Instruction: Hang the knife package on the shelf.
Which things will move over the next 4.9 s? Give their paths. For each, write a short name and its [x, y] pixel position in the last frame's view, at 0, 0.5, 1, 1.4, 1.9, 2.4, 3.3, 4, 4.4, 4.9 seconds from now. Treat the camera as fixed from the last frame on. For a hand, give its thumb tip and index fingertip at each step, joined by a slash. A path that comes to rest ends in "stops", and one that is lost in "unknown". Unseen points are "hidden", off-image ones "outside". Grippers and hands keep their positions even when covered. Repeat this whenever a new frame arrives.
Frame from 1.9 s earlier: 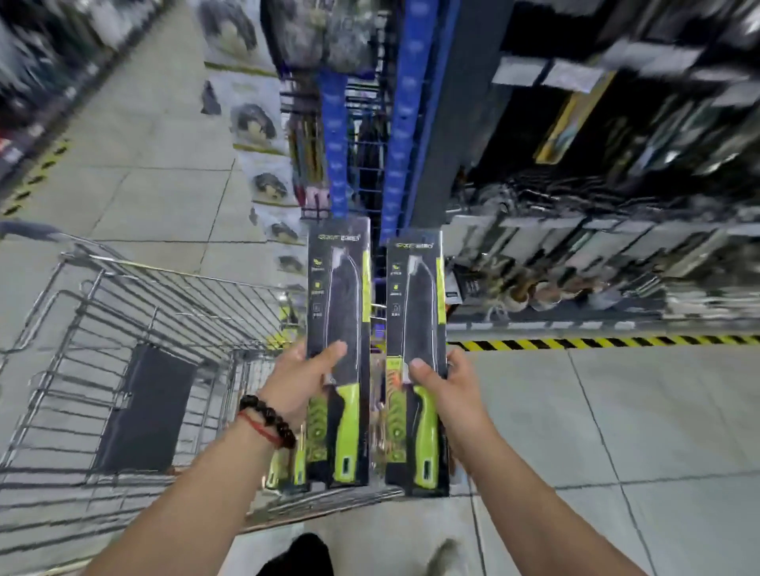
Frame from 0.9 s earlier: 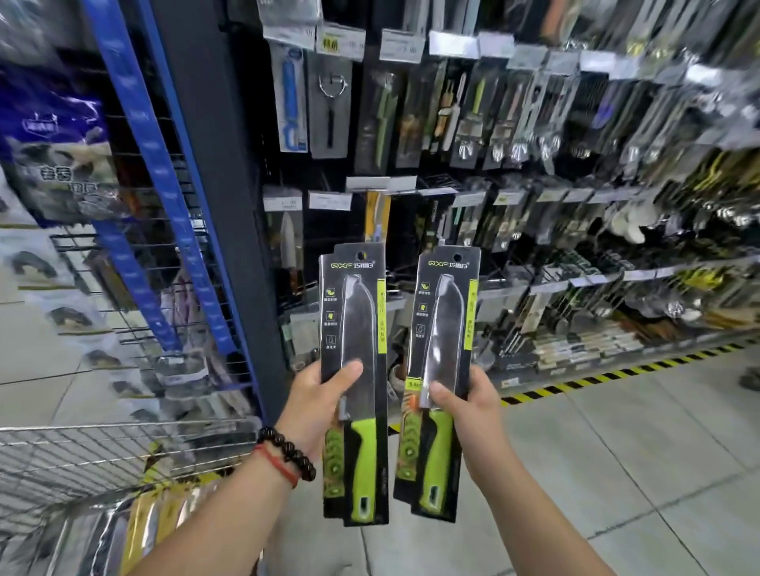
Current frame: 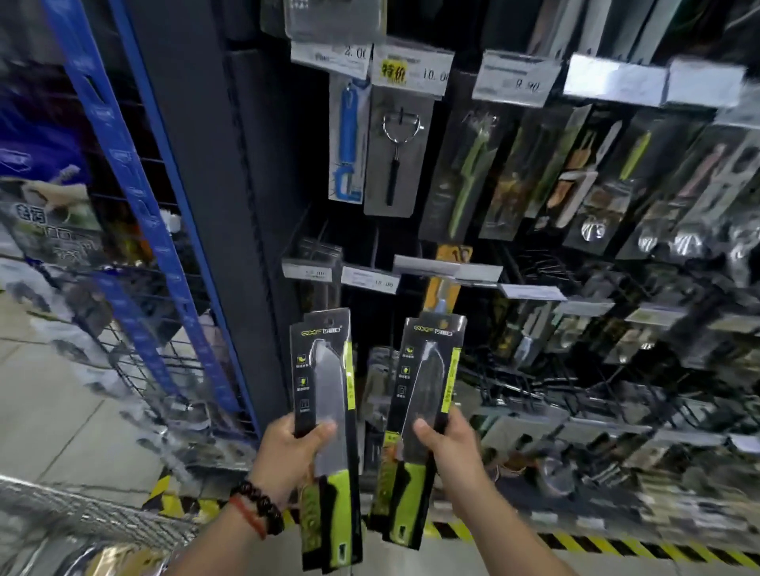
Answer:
green-handled knife packs in black packaging: [418, 430] [399, 392] [368, 360] [363, 351] [361, 352] [364, 344] [365, 346] [368, 302] [375, 286] [363, 272]
green-handled knife packs in black packaging: [327, 439] [330, 410] [311, 398] [315, 401] [316, 412] [312, 418] [307, 421] [318, 409] [331, 405] [355, 389]
left hand: [334, 420]/[329, 425] [337, 371]/[330, 401] [312, 371]/[313, 367] [313, 371]/[315, 368] [317, 374]/[312, 383] [314, 375]/[307, 382] [308, 378]/[303, 387] [314, 383]/[315, 379] [325, 378]/[326, 369] [352, 358]/[355, 356]
right hand: [413, 420]/[416, 406] [392, 374]/[395, 374] [367, 350]/[366, 343] [355, 334]/[362, 331] [359, 338]/[360, 331] [363, 335]/[364, 326] [366, 336]/[369, 333] [369, 298]/[367, 303] [389, 314]/[387, 313] [363, 337]/[358, 336]

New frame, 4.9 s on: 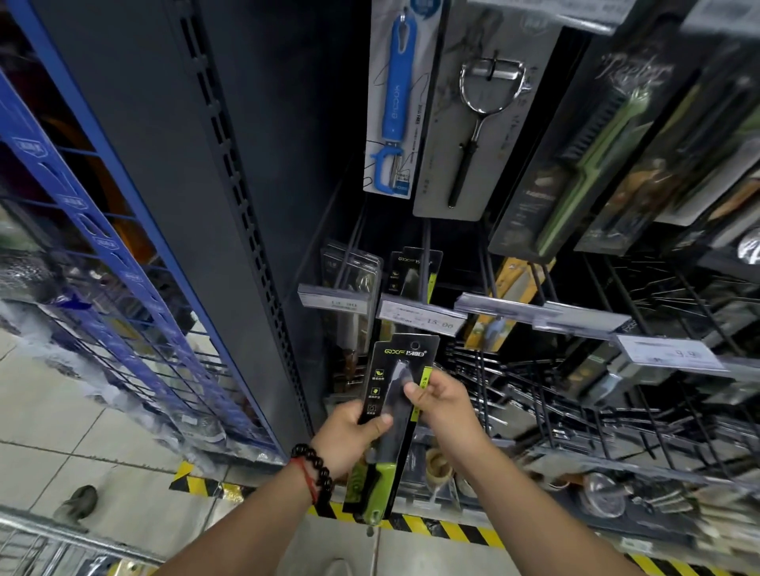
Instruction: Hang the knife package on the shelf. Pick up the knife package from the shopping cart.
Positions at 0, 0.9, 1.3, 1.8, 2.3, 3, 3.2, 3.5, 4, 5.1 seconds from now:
green-handled knife packs in black packaging: [389, 428] [405, 375] [405, 357] [415, 320] [409, 317] stops
left hand: [391, 415]/[394, 410] [293, 312]/[225, 238] [289, 313]/[225, 240] [290, 313]/[228, 243] [292, 375]/[263, 318] outside outside outside outside outside
right hand: [406, 387]/[400, 387] [413, 335]/[407, 331] [413, 322]/[411, 312] [431, 298]/[425, 298] [433, 354]/[433, 345] [226, 557]/[216, 565] outside outside outside outside

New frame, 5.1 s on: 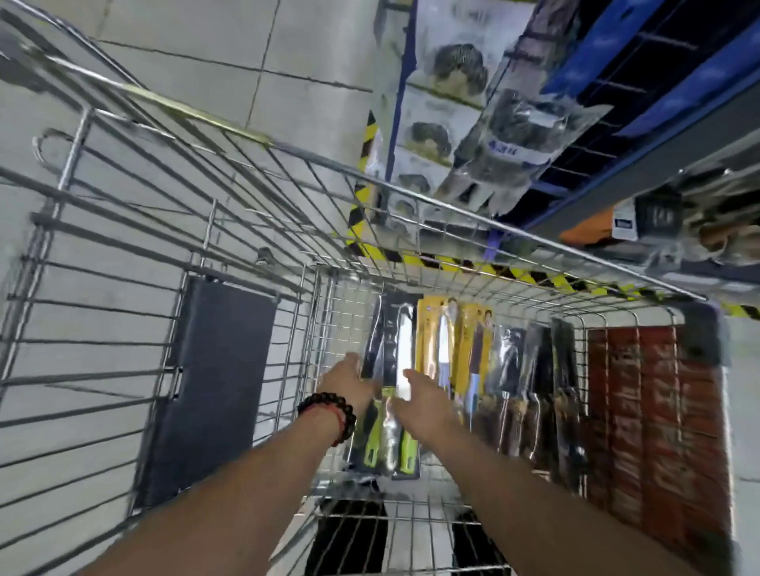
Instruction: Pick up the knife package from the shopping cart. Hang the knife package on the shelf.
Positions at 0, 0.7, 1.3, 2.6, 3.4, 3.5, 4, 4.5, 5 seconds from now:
green-handled knife packs in black packaging: [404, 386] [368, 379] [371, 394] hidden outside outside outside outside outside
green-handled knife packs in black packaging: [373, 386] [345, 396] [339, 394] hidden outside outside outside outside outside
left hand: [375, 381]/[358, 353] [346, 392]/[333, 386] [347, 393]/[330, 375] unknown
right hand: [393, 395]/[403, 366] [378, 392]/[373, 380] [355, 405]/[381, 384] unknown

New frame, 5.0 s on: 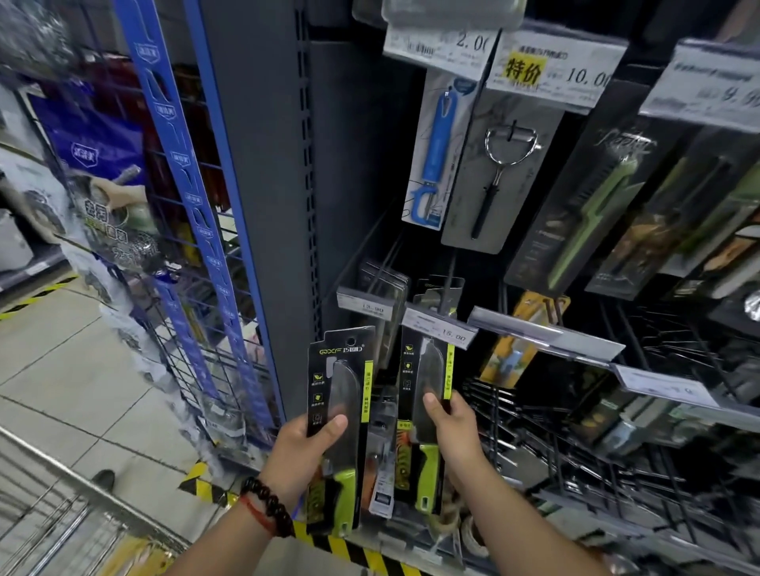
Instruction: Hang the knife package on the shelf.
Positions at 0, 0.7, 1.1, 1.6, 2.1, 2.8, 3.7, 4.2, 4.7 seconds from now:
green-handled knife packs in black packaging: [424, 416] [424, 384] [430, 351] [429, 322] hidden hidden hidden hidden hidden
green-handled knife packs in black packaging: [338, 432] [344, 433] [355, 435] [395, 443] [419, 412] [417, 404] [421, 399] [425, 355] [420, 364]
left hand: [343, 416]/[344, 404] [350, 420]/[350, 409] [361, 413]/[361, 410] [406, 417]/[406, 405] [344, 315]/[296, 245] [327, 303]/[296, 228] [327, 303]/[292, 225] [326, 301]/[294, 225] [342, 371]/[327, 335]
right hand: [424, 387]/[438, 384] [432, 361]/[451, 363] [442, 348]/[454, 355] [407, 404]/[401, 402] [430, 377]/[427, 383] [428, 364]/[422, 358] [432, 355]/[426, 349] [432, 335]/[429, 330] [450, 385]/[444, 383]

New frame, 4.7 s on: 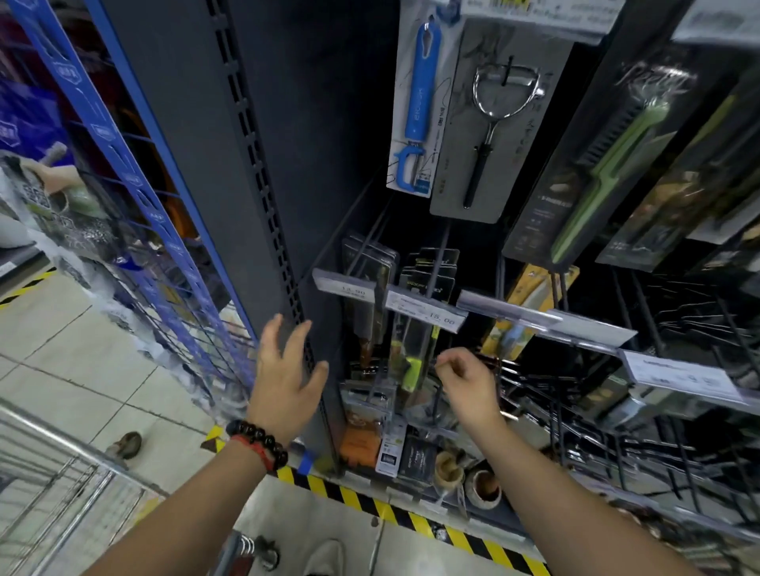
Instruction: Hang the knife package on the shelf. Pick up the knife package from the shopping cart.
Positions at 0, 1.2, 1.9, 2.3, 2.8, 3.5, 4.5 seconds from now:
blue knife in yellow package: hidden [109, 565] [109, 565] [109, 565] [109, 565] outside outside
left hand: [324, 356]/[308, 317] outside outside [38, 574]/[65, 536] outside outside outside
right hand: [442, 365]/[436, 364] outside outside outside outside/[141, 574] outside outside

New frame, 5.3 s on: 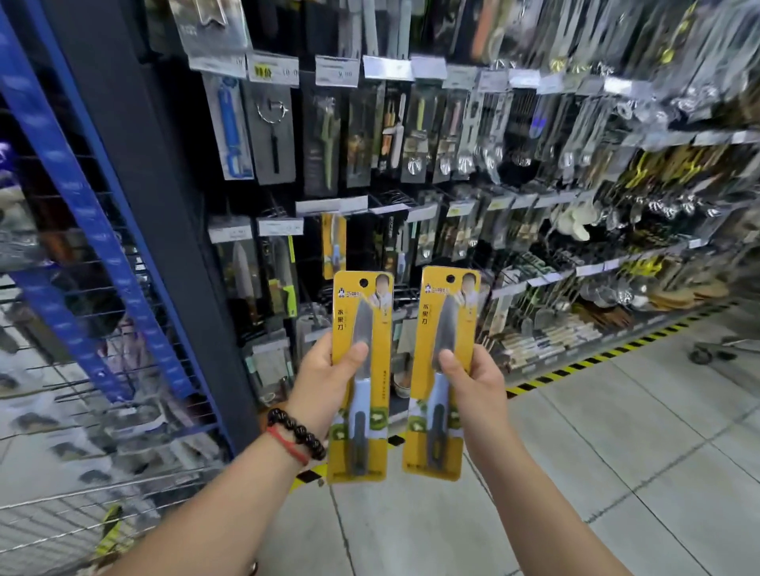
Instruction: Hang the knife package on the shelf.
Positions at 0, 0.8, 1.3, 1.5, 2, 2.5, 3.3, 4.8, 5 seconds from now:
blue knife in yellow package: [441, 373] [374, 283] [346, 264] [338, 264] [329, 262] [322, 251] [313, 228] stops
blue knife in yellow package: [360, 376] [331, 298] [326, 288] [322, 291] [314, 295] [309, 295] [321, 295] [321, 270] [322, 270]
left hand: [368, 339]/[371, 322] [331, 272]/[333, 267] [325, 270]/[327, 262] [322, 273]/[321, 265] [311, 278]/[312, 270] [306, 279]/[307, 270] [318, 275]/[320, 268] [196, 247]/[145, 226] [196, 247]/[144, 226]
right hand: [441, 351]/[440, 358] [371, 274]/[369, 272] [342, 264]/[339, 260] [331, 263]/[327, 256] [325, 262]/[324, 261] [320, 250]/[318, 250] [327, 262]/[319, 272] [321, 247]/[318, 249] [322, 249]/[318, 249]

